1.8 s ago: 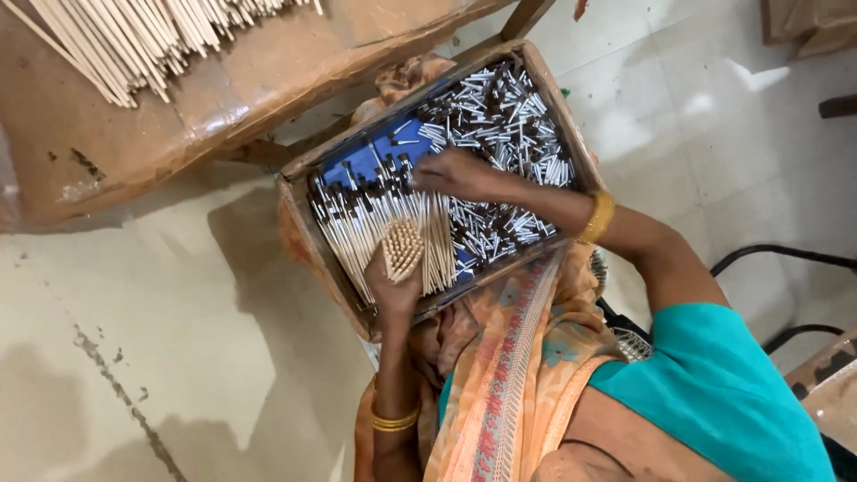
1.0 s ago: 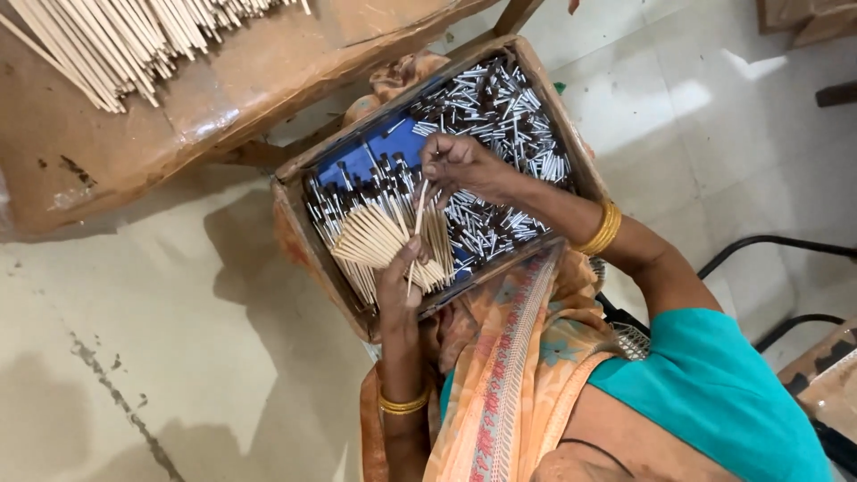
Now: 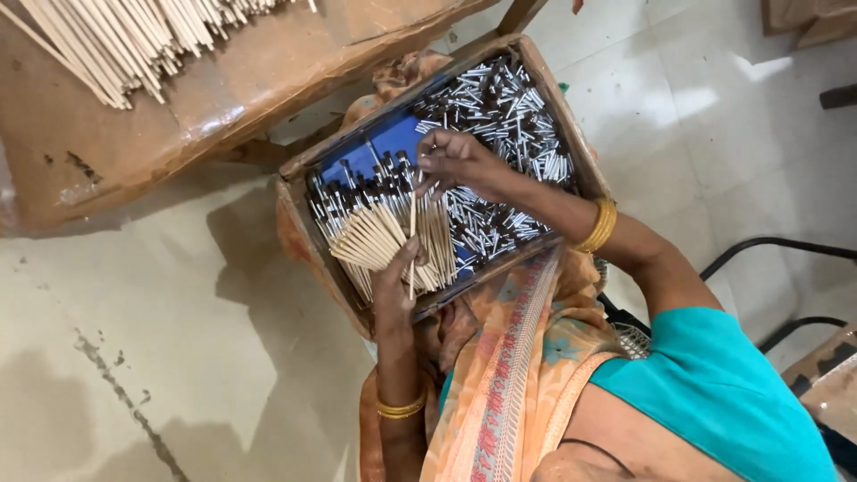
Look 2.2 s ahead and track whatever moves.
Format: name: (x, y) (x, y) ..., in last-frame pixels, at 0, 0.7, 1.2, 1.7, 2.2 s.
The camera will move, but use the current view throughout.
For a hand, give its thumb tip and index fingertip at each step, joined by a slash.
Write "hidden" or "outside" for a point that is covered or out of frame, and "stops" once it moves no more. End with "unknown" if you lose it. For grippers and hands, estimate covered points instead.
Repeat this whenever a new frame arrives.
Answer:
bundle of wooden brush handles: (378, 245) (387, 239) (408, 254) (368, 239) (387, 231)
left hand: (415, 241)/(404, 229) (421, 249)/(420, 234) (425, 261)/(409, 246) (406, 244)/(369, 231) (418, 235)/(416, 223)
right hand: (422, 162)/(417, 161) (449, 170)/(447, 172) (414, 172)/(418, 176) (440, 122)/(428, 102) (439, 160)/(436, 165)

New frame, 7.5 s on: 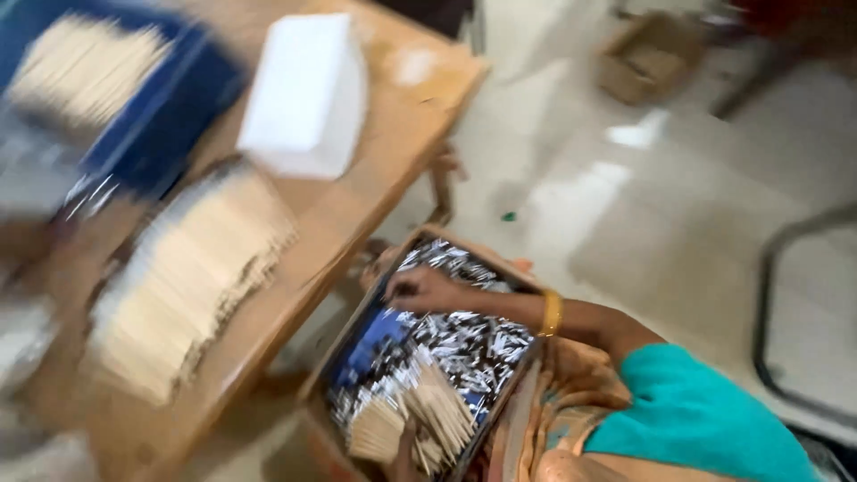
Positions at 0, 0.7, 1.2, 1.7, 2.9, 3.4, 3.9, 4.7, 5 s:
bundle of wooden brush handles: hidden hidden hidden hidden (388, 419) (393, 398) (411, 426) (393, 396) (422, 401)
right hand: (392, 310)/(388, 303) (316, 343)/(315, 342) (396, 340)/(394, 346) (404, 348)/(404, 352) (385, 307)/(380, 305) (395, 325)/(396, 328) (393, 336)/(394, 328) (397, 322)/(401, 326) (405, 329)/(410, 334)

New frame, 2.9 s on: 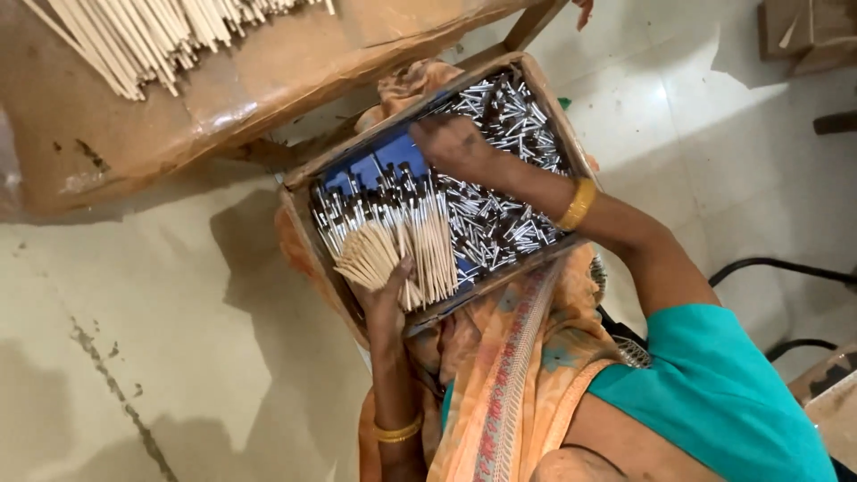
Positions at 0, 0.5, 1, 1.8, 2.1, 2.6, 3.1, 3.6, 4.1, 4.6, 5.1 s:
bundle of wooden brush handles: (371, 258) (394, 245) (388, 275) (393, 244) (417, 263) (383, 255) (378, 252) (377, 230) (379, 246) (381, 258) (380, 250)
left hand: (407, 262)/(391, 250) (427, 250)/(425, 243) (417, 279)/(402, 269) (430, 246)/(427, 238) (430, 269)/(420, 251) (410, 261)/(390, 257) (408, 259)/(384, 247) (431, 240)/(397, 227) unknown
right hand: (426, 142)/(422, 137) (445, 175)/(442, 178) (412, 178)/(415, 170) (450, 173)/(447, 179) (438, 181)/(439, 189) (449, 129)/(433, 122) (414, 149)/(407, 136) (448, 151)/(446, 144) (460, 193)/(452, 197) (446, 143)/(434, 132) (433, 156)/(429, 148)

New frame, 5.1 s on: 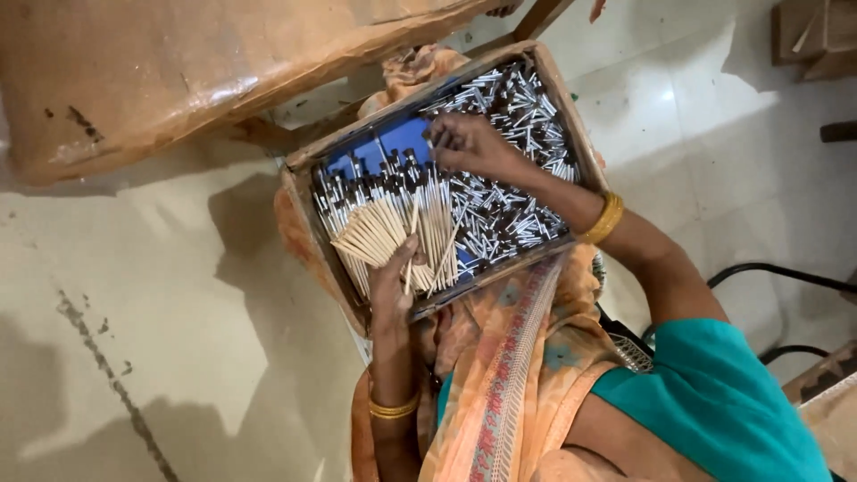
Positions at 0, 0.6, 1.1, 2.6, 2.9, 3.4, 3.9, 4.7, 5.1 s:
bundle of wooden brush handles: (378, 240) (397, 240) (369, 254) (365, 243) (372, 244) (369, 264) (360, 242) (385, 242) (353, 258)
left hand: (413, 243)/(402, 230) (422, 240)/(411, 235) (401, 256)/(389, 251) (397, 245)/(385, 231) (408, 244)/(408, 233) (398, 269)/(381, 257) (394, 243)/(392, 229) (399, 262)/(381, 241) (386, 258)/(357, 252)
right hand: (437, 148)/(433, 139) (438, 176)/(437, 178) (422, 129)/(416, 120) (411, 151)/(411, 150) (420, 178)/(418, 184) (417, 170)/(420, 157) (409, 166)/(406, 165) (406, 163)/(410, 156) (404, 134)/(392, 117)

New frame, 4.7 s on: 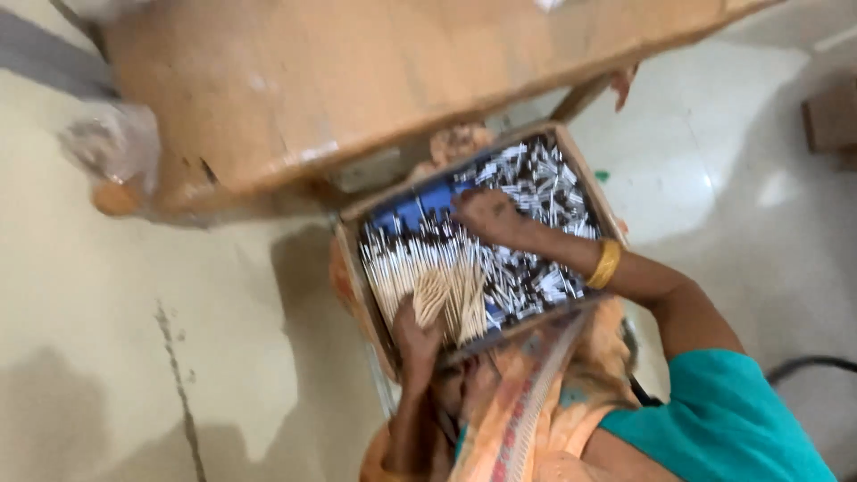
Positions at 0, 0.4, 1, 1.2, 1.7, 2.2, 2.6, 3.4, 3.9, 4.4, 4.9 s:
bundle of wooden brush handles: (428, 296) (398, 309) (418, 276) (415, 281) (435, 267) (427, 294) (429, 285) (375, 303) (365, 302) (354, 304) (352, 304)
left hand: (440, 314)/(425, 294) (429, 311)/(402, 304) (448, 285)/(452, 278) (438, 280)/(442, 284) (450, 290)/(433, 268) (452, 293)/(443, 286) (460, 284)/(461, 278) (414, 295)/(406, 292) (386, 290)/(369, 280) (377, 293)/(372, 289) (374, 294)/(371, 293)
right hand: (451, 227)/(455, 222) (451, 203)/(442, 189) (490, 211)/(481, 213) (490, 218)/(482, 221) (500, 187)/(475, 192) (485, 177)/(469, 167) (472, 218)/(471, 219) (495, 277)/(482, 265) (507, 300)/(496, 289) (437, 286)/(392, 260) (405, 286)/(403, 286)

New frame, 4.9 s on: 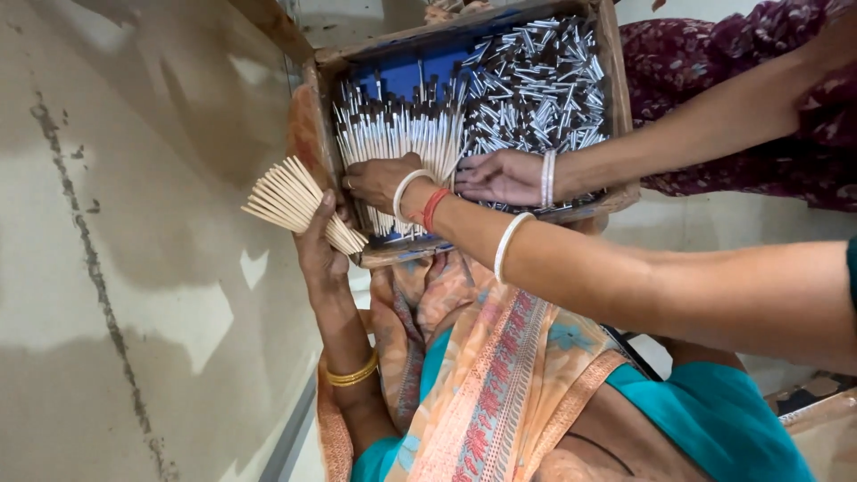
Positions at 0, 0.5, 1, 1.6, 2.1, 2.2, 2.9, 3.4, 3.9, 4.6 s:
bundle of wooden brush handles: (301, 205) (303, 202) (300, 199) (301, 196) (301, 196) (299, 196) (312, 189) (312, 202) (363, 186) (360, 174)
small bunch of assembled paintbrushes: hidden hidden hidden (402, 144) (402, 138) (385, 113) (432, 183) (416, 153) outside outside
left hand: (332, 198)/(327, 194) (331, 194)/(325, 189) (329, 189)/(325, 185) (331, 188)/(325, 183) (332, 188)/(322, 183) (329, 188)/(320, 183) (349, 188)/(331, 176) (345, 196)/(333, 184) (394, 182)/(382, 177) (388, 176)/(382, 172)
right hand: (369, 192)/(366, 191) (427, 204)/(359, 155) (453, 180)/(396, 161) (457, 191)/(425, 181) (386, 166)/(403, 118) (402, 141)/(383, 89) (453, 168)/(443, 168) (399, 149)/(395, 134) outside outside

